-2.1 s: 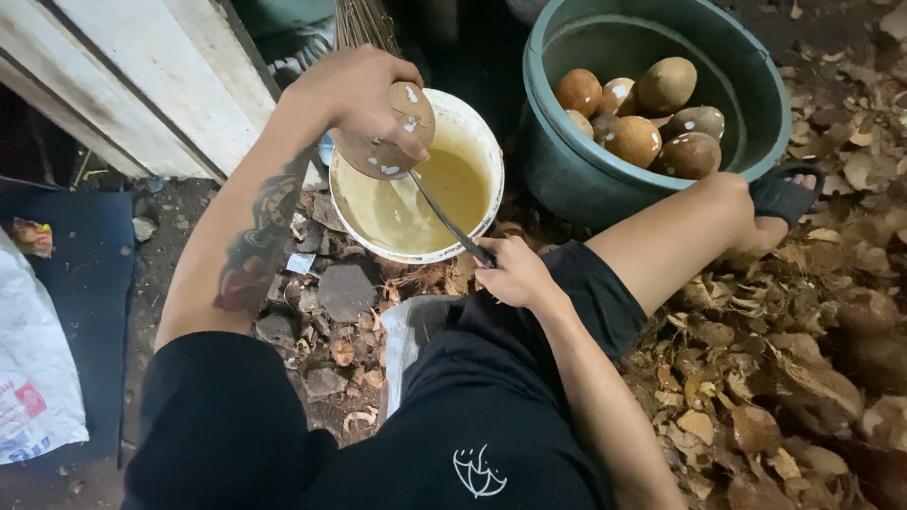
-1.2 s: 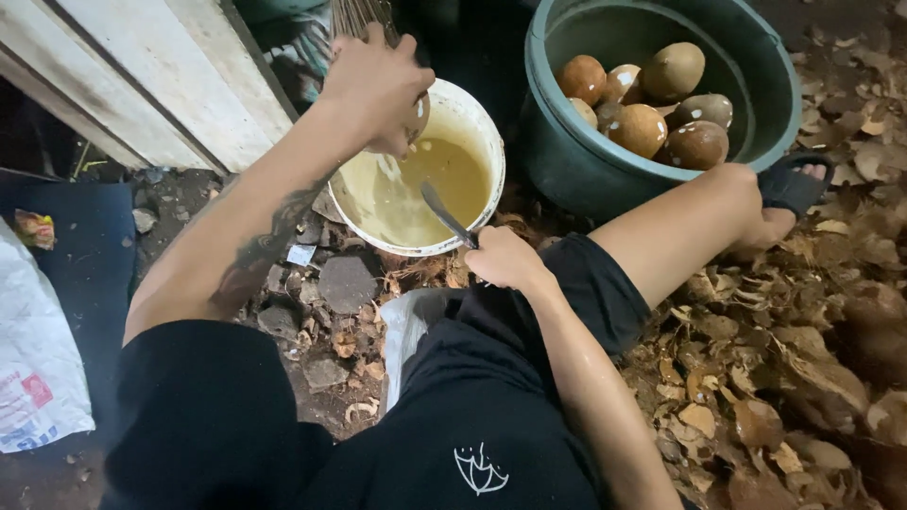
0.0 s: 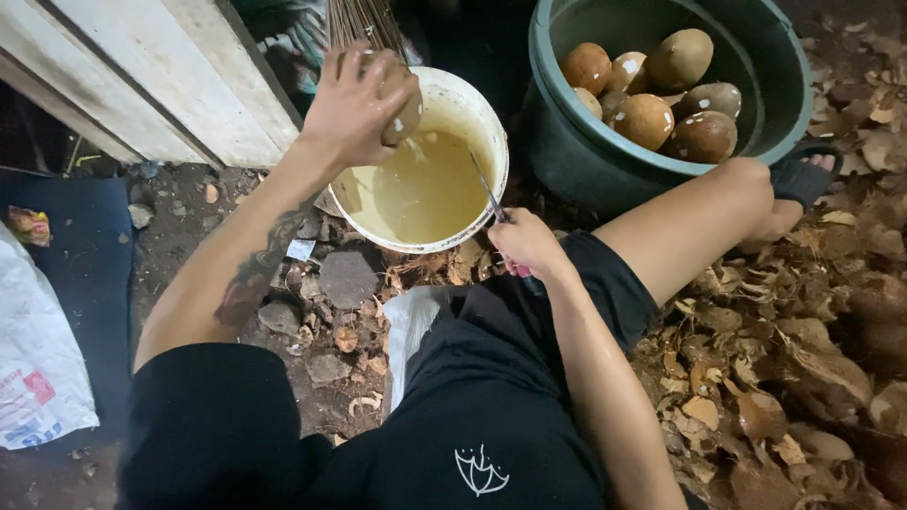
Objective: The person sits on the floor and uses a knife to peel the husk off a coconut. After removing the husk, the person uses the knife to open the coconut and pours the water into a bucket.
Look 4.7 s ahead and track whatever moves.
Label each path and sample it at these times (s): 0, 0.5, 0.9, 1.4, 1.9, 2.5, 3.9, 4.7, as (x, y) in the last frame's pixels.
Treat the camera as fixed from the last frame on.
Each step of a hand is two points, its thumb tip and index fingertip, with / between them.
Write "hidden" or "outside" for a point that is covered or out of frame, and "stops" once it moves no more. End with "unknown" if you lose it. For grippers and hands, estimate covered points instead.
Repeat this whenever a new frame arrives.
brown coconut with white patches: (383, 102) (425, 66) (823, 90) (812, 421) (785, 402) (789, 421) (730, 395) (743, 391)
large dark-bladed knife: (492, 198) (611, 176) outside outside (741, 481) (738, 495) (698, 419) (725, 445)
left hand: (400, 152)/(415, 80) (386, 23)/(425, 30) (794, 18)/(860, 39) (864, 375)/(848, 420) (838, 373)/(804, 397) (853, 367)/(824, 416) (768, 371)/(744, 393) (771, 382)/(767, 373)
right hand: (500, 240)/(503, 246) (556, 230)/(573, 238) (844, 407)/(876, 434) outside (681, 471)/(677, 484) (681, 468)/(674, 467) (629, 428)/(669, 438) (662, 432)/(668, 436)

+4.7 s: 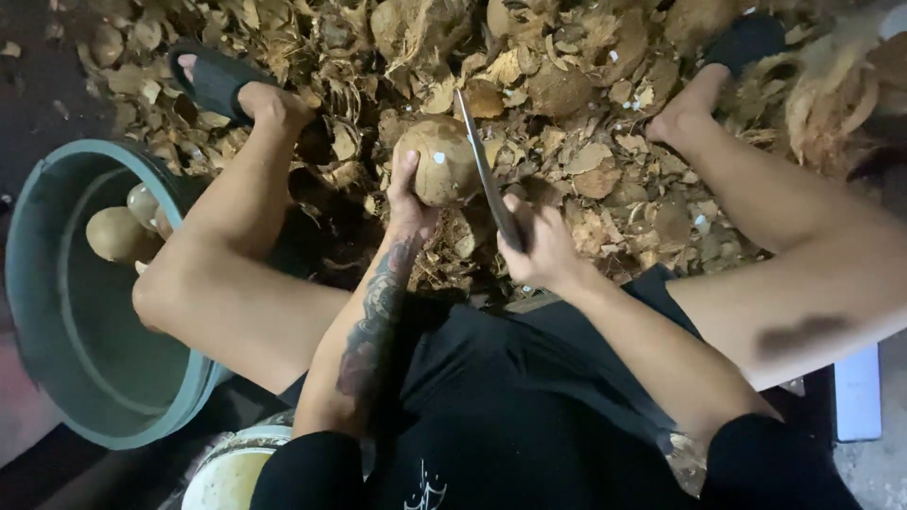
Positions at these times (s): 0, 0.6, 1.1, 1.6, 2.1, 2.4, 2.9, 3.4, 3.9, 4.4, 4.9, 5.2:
brown coconut with white patches: (437, 162) (435, 161) (425, 159) (411, 158) (413, 165) (437, 164) (426, 152) (435, 147) (442, 162) (452, 161) (470, 148) (452, 163)
large dark-bladed knife: (492, 187) (490, 197) (477, 198) (469, 177) (541, 177) (537, 157) (528, 177) (516, 184) (480, 206) stops
left hand: (414, 150)/(417, 129) (401, 155)/(422, 138) (378, 146)/(412, 133) (365, 153)/(404, 134) (374, 146)/(425, 134) (370, 146)/(441, 130) (363, 148)/(419, 138) (398, 145)/(426, 121) (451, 147)/(431, 138) (447, 146)/(432, 129) (402, 136)/(459, 129) (413, 142)/(444, 116)
right hand: (497, 236)/(500, 229) (492, 238)/(498, 225) (485, 239)/(489, 225) (476, 232)/(479, 224) (517, 197)/(516, 195) (551, 151)/(548, 170) (542, 219)/(551, 187) (482, 153)/(485, 146) (474, 173)/(474, 166) (493, 128)/(501, 107) (521, 107)/(509, 95) (506, 122)/(491, 139)

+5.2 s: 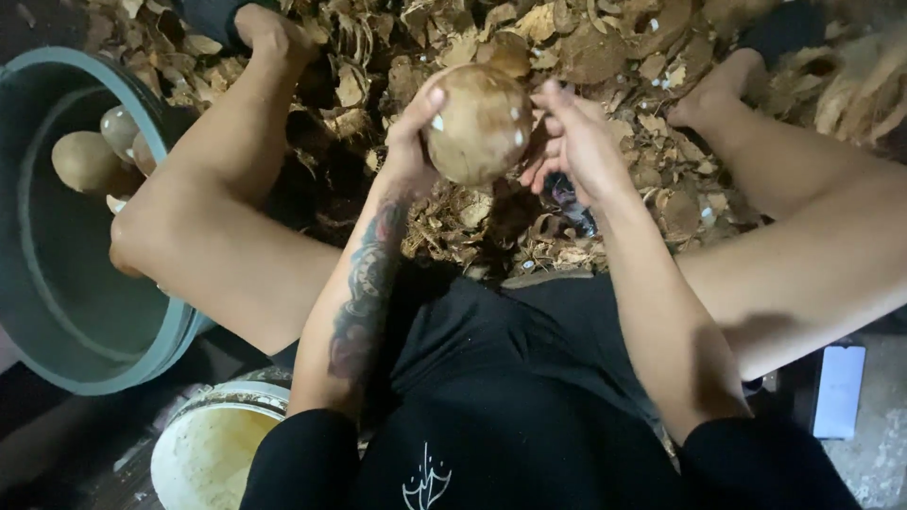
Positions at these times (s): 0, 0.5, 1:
brown coconut with white patches: (476, 125) (480, 117) (468, 106)
left hand: (441, 94)/(472, 71) (458, 89)/(451, 87) (460, 87)/(434, 70)
right hand: (545, 84)/(520, 103) (490, 143)/(500, 122) (491, 134)/(501, 126)

